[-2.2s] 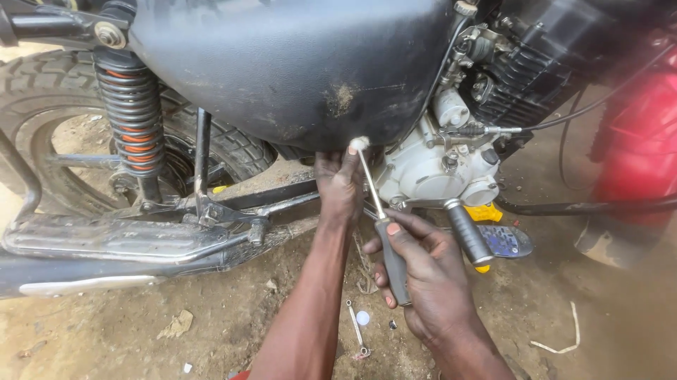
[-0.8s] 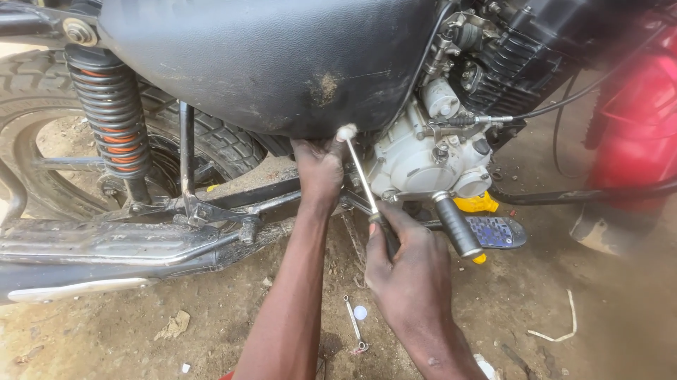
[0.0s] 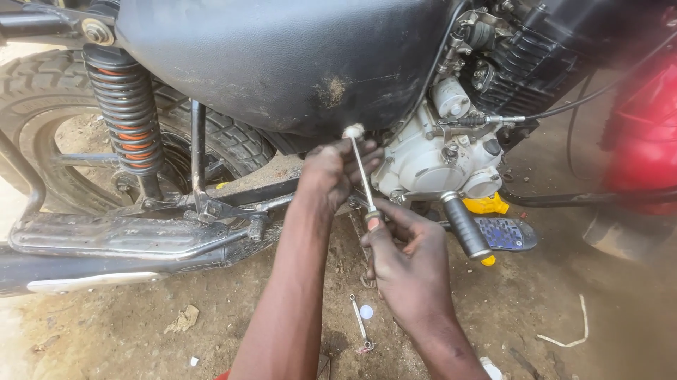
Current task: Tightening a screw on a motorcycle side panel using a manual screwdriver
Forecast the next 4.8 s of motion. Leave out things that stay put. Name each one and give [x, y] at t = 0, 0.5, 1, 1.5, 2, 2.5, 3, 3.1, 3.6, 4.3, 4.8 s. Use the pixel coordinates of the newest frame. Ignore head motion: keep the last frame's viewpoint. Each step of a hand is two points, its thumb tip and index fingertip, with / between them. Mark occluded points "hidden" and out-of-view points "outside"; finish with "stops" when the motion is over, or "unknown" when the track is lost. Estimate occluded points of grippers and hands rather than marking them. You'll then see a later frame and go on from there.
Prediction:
black-handled screwdriver: [372, 213] [368, 201] [369, 204] [359, 207] [369, 205] [376, 209] [363, 201] [362, 201] [367, 200] [372, 200] [386, 203]
left hand: [349, 140]/[360, 139] [352, 141]/[348, 129] [352, 140]/[348, 129] [351, 142]/[350, 130] [353, 136]/[352, 129] [343, 128]/[328, 123] [343, 111]/[302, 121] [346, 117]/[355, 129] [346, 109]/[359, 127] [344, 127]/[353, 135] [346, 145]/[352, 139]
right hand: [364, 222]/[368, 197] [363, 231]/[372, 195] [383, 224]/[375, 209] [359, 242]/[362, 237] [365, 245]/[378, 222] [404, 233]/[373, 232] [374, 228]/[353, 230] [378, 226]/[349, 219] [368, 234]/[379, 211] [371, 239]/[381, 210] [395, 255]/[386, 210]

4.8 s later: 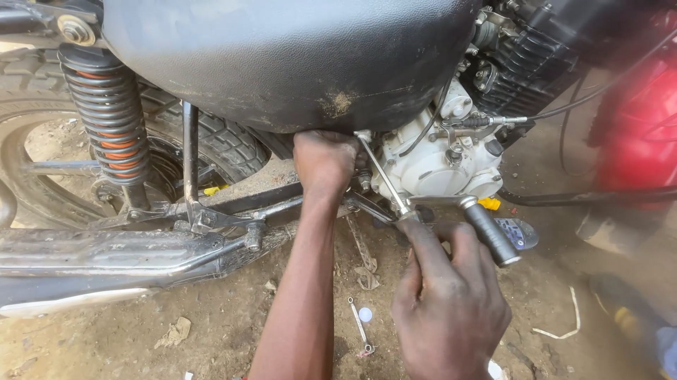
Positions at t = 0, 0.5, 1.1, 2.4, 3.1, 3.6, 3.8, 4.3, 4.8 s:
black-handled screwdriver: [405, 212] [397, 227] [458, 202] [435, 212] [472, 200] [497, 185] [440, 228] [467, 177] [385, 207]
black motorcycle side panel: [298, 55] [293, 60] [300, 63] [302, 65] [303, 57] [326, 91] [349, 113] [336, 110] [336, 111]
screw with white wad: [363, 134] [367, 130] [373, 133] [376, 129] [370, 132] [389, 184] [392, 219] [400, 206] [399, 212]
left hand: [356, 150]/[363, 144] [356, 126]/[370, 135] [361, 125]/[363, 139] [344, 150]/[362, 146] [357, 134]/[341, 136] [379, 177]/[372, 167] [379, 205]/[366, 191] [374, 203]/[370, 190] [370, 209]/[370, 203]
right hand: [416, 265]/[405, 219] [402, 271]/[403, 231] [450, 241]/[462, 210] [442, 240]/[445, 209] [478, 236]/[492, 201] [467, 248]/[493, 204] [421, 262]/[433, 233] [409, 207]/[410, 208] [382, 225]/[391, 213]

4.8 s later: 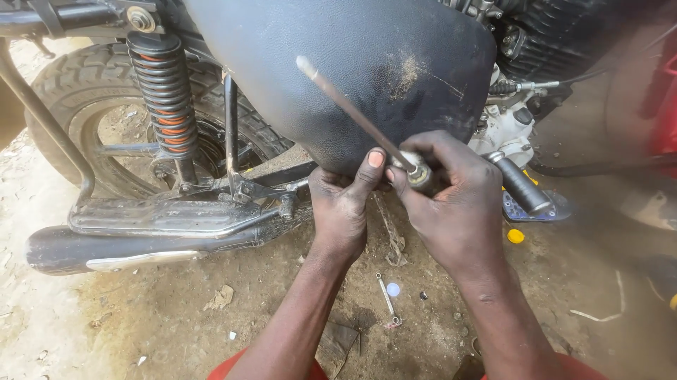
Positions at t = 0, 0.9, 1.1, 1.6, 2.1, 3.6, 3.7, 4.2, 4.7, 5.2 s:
black-handled screwdriver: [394, 153] [442, 157] [446, 158] [486, 125] [452, 135] [507, 224] [508, 221] [502, 217] [498, 225] [492, 222]
screw with white wad: [408, 160] [403, 168] [404, 168] [418, 158] [412, 158] [408, 146] [408, 146] [406, 148] stops
left hand: [381, 155]/[382, 153] [393, 153]/[388, 196] [392, 150]/[379, 173] [398, 156]/[395, 146] [400, 163]/[350, 139] [386, 143]/[365, 136] [385, 143]/[365, 137] [382, 142]/[364, 136] stops
right hand: [392, 170]/[399, 157] [389, 179]/[397, 206] [394, 185]/[403, 208] [432, 146]/[443, 159] [420, 168]/[431, 152] [524, 255]/[514, 214] [529, 252]/[515, 213] [539, 259]/[511, 202] [527, 265]/[505, 221] [517, 263]/[499, 212]

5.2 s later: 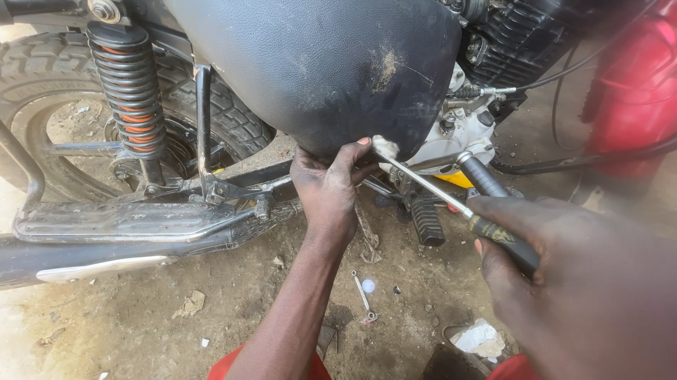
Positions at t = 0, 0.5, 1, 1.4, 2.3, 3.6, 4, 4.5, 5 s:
black-handled screwdriver: [468, 213] [491, 190] [516, 174] [483, 168] [522, 170] [508, 162] [519, 156] [524, 144] [513, 140]
screw with white wad: [384, 147] [386, 135] [392, 133] [395, 140] [395, 130] stops
left hand: [365, 140]/[341, 132] [362, 137]/[334, 128] [362, 134]/[335, 128] [367, 139]/[338, 132] [372, 141]/[338, 123] [372, 138]/[337, 127] [372, 136]/[337, 128] [370, 138]/[338, 127] [383, 143]/[326, 117]
right hand: [491, 250]/[473, 204] [512, 214]/[501, 175] [545, 197]/[530, 153] [551, 204]/[493, 159] [548, 188]/[541, 146] [543, 192]/[519, 143] [554, 178]/[522, 135] [547, 159]/[523, 131] [531, 151]/[524, 132]

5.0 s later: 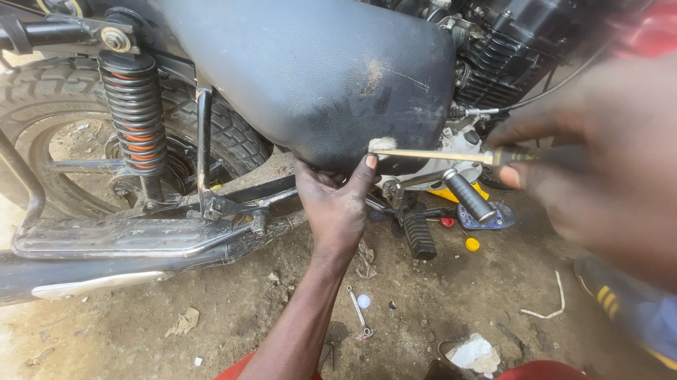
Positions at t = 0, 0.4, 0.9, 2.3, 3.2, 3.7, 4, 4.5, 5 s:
black-handled screwdriver: [488, 157] [488, 160] [456, 170] [501, 158] [518, 164] [506, 157] [494, 159] [502, 154] [497, 154]
left hand: [373, 159]/[321, 135] [369, 161]/[329, 147] [371, 161]/[332, 144] [365, 157]/[329, 142] [365, 155]/[328, 143] [365, 154]/[329, 140] [376, 159]/[324, 130] [375, 156]/[315, 125] [369, 148]/[315, 123]
right hand: [503, 166]/[497, 150] [513, 175]/[495, 147] [524, 236]/[542, 226] [527, 175]/[510, 140] [540, 171]/[526, 135] [527, 170]/[509, 131] [514, 169]/[497, 135] [527, 162]/[504, 123] [515, 168]/[499, 133]

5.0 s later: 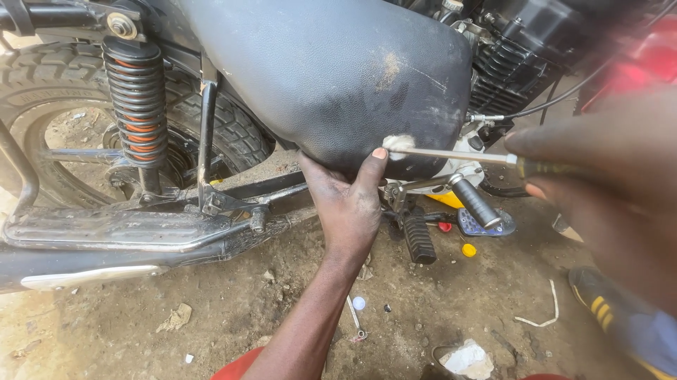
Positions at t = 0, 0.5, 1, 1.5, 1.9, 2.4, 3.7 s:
black-handled screwdriver: [511, 159] [524, 149] [543, 149] [539, 142] [542, 145] [537, 149] [569, 154]
black motorcycle side panel: [334, 72] [338, 67] [341, 64] [343, 68] [344, 66] [339, 69] [350, 69]
screw with white wad: [398, 145] [402, 145] [404, 145] [411, 143] [411, 142] [409, 144] [416, 149]
left hand: [380, 148]/[324, 121] [374, 148]/[332, 129] [382, 153]/[334, 127] [388, 156]/[339, 126] [393, 158]/[337, 123] [400, 156]/[332, 121] [400, 157]/[341, 125]
right hand: [529, 174]/[514, 138] [561, 156]/[526, 130] [578, 167]/[545, 131] [572, 152]/[538, 120] [584, 164]/[546, 125] [572, 164]/[541, 128] [601, 167]/[578, 135]

